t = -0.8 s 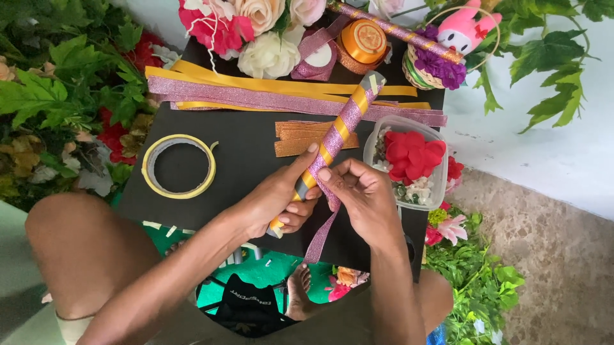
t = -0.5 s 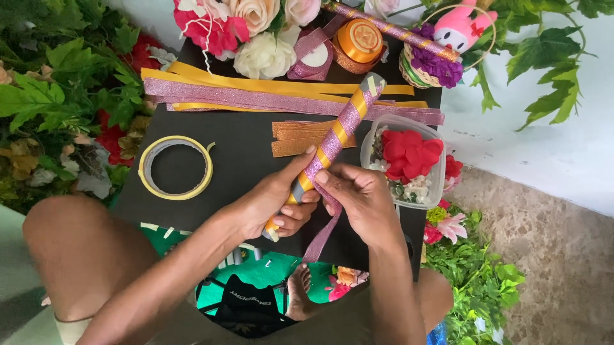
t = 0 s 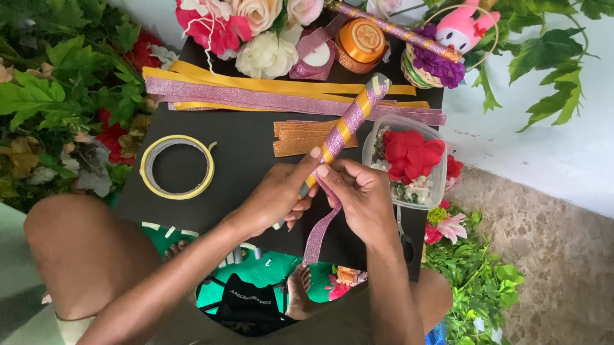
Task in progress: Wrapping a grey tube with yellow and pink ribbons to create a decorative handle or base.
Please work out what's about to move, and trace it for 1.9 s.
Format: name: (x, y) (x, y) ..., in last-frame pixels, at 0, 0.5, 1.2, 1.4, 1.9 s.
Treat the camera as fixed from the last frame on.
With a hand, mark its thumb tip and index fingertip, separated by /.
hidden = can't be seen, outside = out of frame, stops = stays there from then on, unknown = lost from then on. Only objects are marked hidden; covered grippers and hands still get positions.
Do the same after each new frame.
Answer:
left hand: (320, 150)/(313, 196) (316, 142)/(311, 194) (310, 139)/(311, 195) (308, 139)/(310, 197) (325, 152)/(317, 199)

